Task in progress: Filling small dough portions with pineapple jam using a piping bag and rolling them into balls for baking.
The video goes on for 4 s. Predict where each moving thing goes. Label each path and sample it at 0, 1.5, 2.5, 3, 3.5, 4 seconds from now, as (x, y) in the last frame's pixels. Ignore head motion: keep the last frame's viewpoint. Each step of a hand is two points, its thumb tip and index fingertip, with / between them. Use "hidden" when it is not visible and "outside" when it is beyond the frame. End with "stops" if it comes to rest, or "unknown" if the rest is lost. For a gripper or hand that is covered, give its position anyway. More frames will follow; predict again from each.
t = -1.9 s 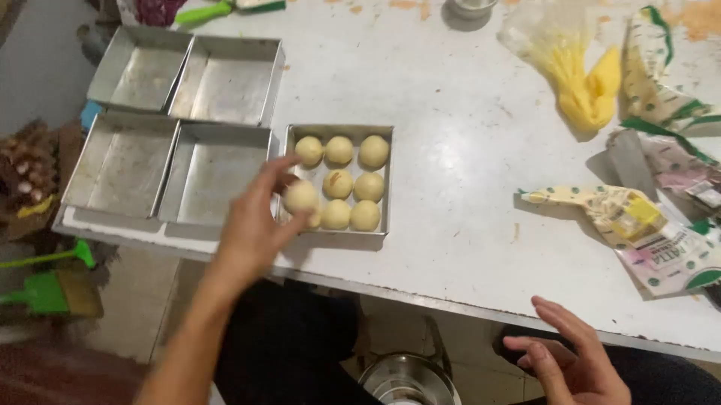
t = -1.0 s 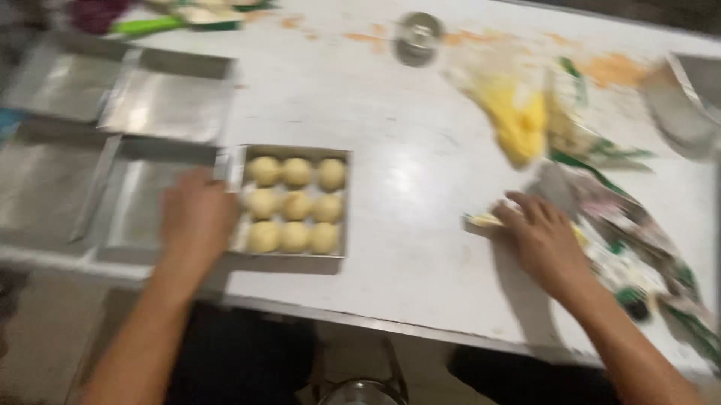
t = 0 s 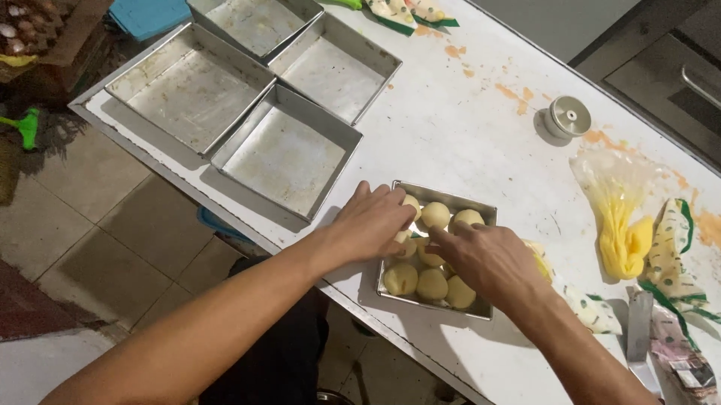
small square metal baking pan: (437, 250) (435, 247) (438, 196) (469, 61) stops
small square metal baking pan: (287, 153) (287, 153) (287, 153) (321, 194) (410, 246) (445, 285)
cream patterned piping bag with yellow label: (539, 268) (581, 356) (604, 369) stops
left hand: (399, 255)/(394, 236) (399, 212)/(394, 210) (378, 187)/(385, 172) (351, 233)/(363, 229) (419, 282)/(408, 284) (465, 381)/(475, 349)
right hand: (433, 255)/(443, 239) (533, 326)/(546, 306) (484, 254)/(478, 242) (508, 306)/(495, 275) outside/(625, 380) (616, 398)/(608, 372)

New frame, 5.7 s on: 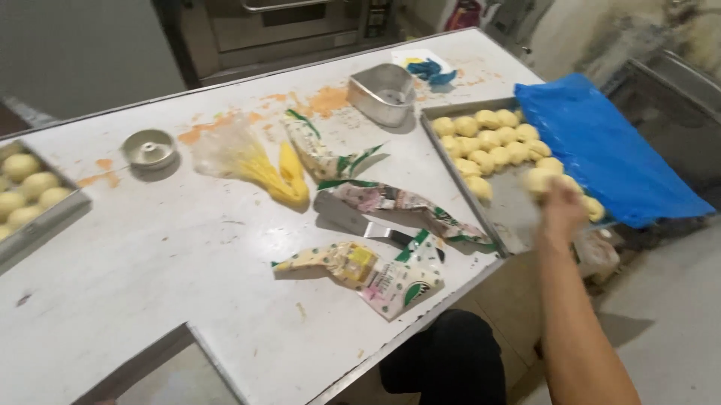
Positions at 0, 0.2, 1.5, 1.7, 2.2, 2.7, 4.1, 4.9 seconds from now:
cream patterned piping bag with yellow label: (354, 266) (354, 266) (354, 266) (354, 266) (359, 266) (365, 286) (357, 256) (357, 256)
pale yellow dough ball: (543, 182) (508, 197) outside outside outside outside outside (261, 391)
left hand: (54, 402)/(74, 373) outside/(166, 398) (299, 394)/(291, 365) (311, 376)/(293, 352) (281, 399)/(241, 372) outside/(229, 386) outside/(231, 365) (248, 397)/(243, 386)
right hand: (547, 179)/(546, 182) (522, 202)/(532, 188) outside/(329, 379) outside/(307, 385) (307, 266)/(307, 255) (297, 380)/(296, 368) (289, 384)/(288, 381) (325, 336)/(309, 340)

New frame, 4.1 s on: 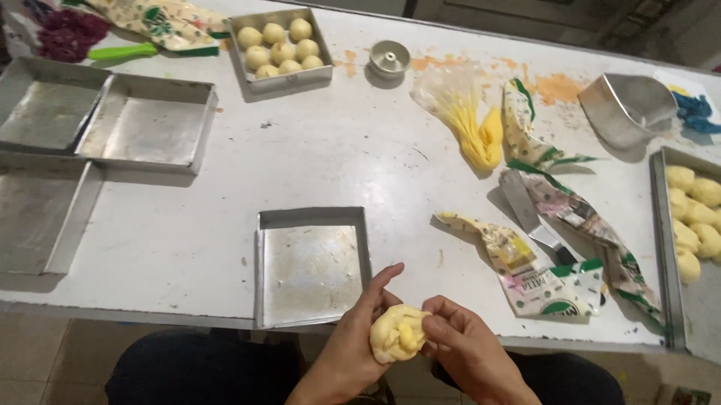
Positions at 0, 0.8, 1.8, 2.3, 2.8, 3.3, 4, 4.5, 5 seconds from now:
pale yellow dough ball: (399, 333) (424, 301) (430, 332) (432, 387) outside (434, 383) (395, 234) (408, 240) (409, 234)
left hand: (413, 350)/(403, 266) (393, 298)/(390, 288) (424, 336)/(419, 302) (432, 400)/(437, 377) outside/(455, 401) (428, 367)/(433, 351) (409, 251)/(410, 224) (417, 254)/(420, 219) (407, 251)/(420, 213)
right hand: (426, 313)/(419, 310) (469, 297)/(446, 291) (445, 365)/(466, 334) (454, 378)/(454, 370) outside outside/(443, 372) (411, 244)/(415, 214) (419, 253)/(426, 246) (420, 243)/(422, 237)

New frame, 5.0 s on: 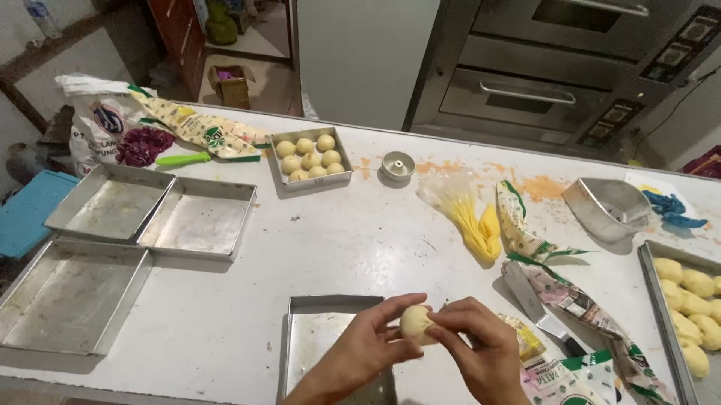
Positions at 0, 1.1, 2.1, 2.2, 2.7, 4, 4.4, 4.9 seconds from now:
pale yellow dough ball: (418, 324) hidden (364, 309) stops
pale yellow dough ball: (695, 360) (695, 360) outside outside (372, 325) (406, 305) (385, 304) (392, 312)
left hand: (417, 340)/(427, 304) (359, 337)/(366, 313) (373, 304)/(377, 282) (385, 315)/(390, 295) (342, 289)/(376, 310) (397, 321)/(397, 299) (395, 310)/(400, 293) (405, 335)/(401, 291)
right hand: (428, 332)/(429, 327) (454, 294)/(449, 281) outside outside (379, 333)/(385, 315) (420, 329)/(412, 307) (364, 359)/(370, 318) (478, 311)/(478, 304)

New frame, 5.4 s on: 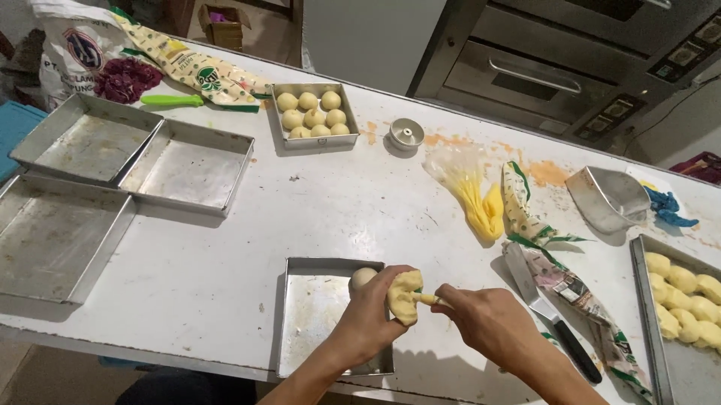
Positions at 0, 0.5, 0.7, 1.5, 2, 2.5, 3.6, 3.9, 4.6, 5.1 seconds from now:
cream patterned piping bag with yellow label: (501, 332) (494, 336) (496, 319) (505, 306) stops
pale yellow dough ball: (404, 296) (406, 292) (394, 283) (418, 294) (421, 293) (417, 313) (428, 332) (410, 311) (419, 318) (433, 313)
left hand: (398, 319)/(414, 275) (421, 320)/(419, 273) (415, 311)/(407, 264) (408, 292)/(410, 280) (401, 274)/(421, 280) (423, 308)/(424, 295) (431, 320)/(446, 312) (423, 309)/(412, 257) (433, 332)/(436, 302) (427, 332)/(434, 286)
right hand: (435, 311)/(449, 305) (435, 316)/(452, 319) (445, 308)/(453, 279) (446, 294)/(434, 290) (416, 317)/(433, 287) (440, 298)/(421, 294) (444, 316)/(449, 300) (416, 326)/(424, 314) (433, 326)/(444, 322) (443, 316)/(448, 306)

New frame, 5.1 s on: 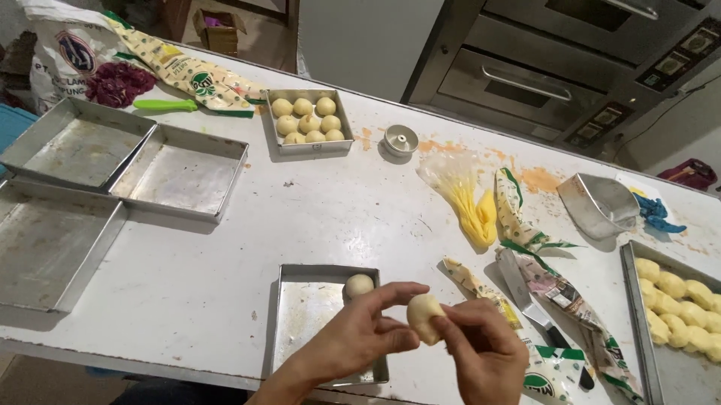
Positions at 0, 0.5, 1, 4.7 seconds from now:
pale yellow dough ball: (426, 317) (411, 325) (410, 325) (282, 274)
pale yellow dough ball: (658, 330) (658, 330) (658, 330) (442, 318)
left hand: (420, 337)/(427, 290) (414, 318)/(424, 300) (412, 320)/(424, 307) (272, 227)/(270, 223)
right hand: (436, 320)/(441, 310) (428, 337)/(421, 313) (430, 348)/(440, 298) (427, 338)/(430, 334)

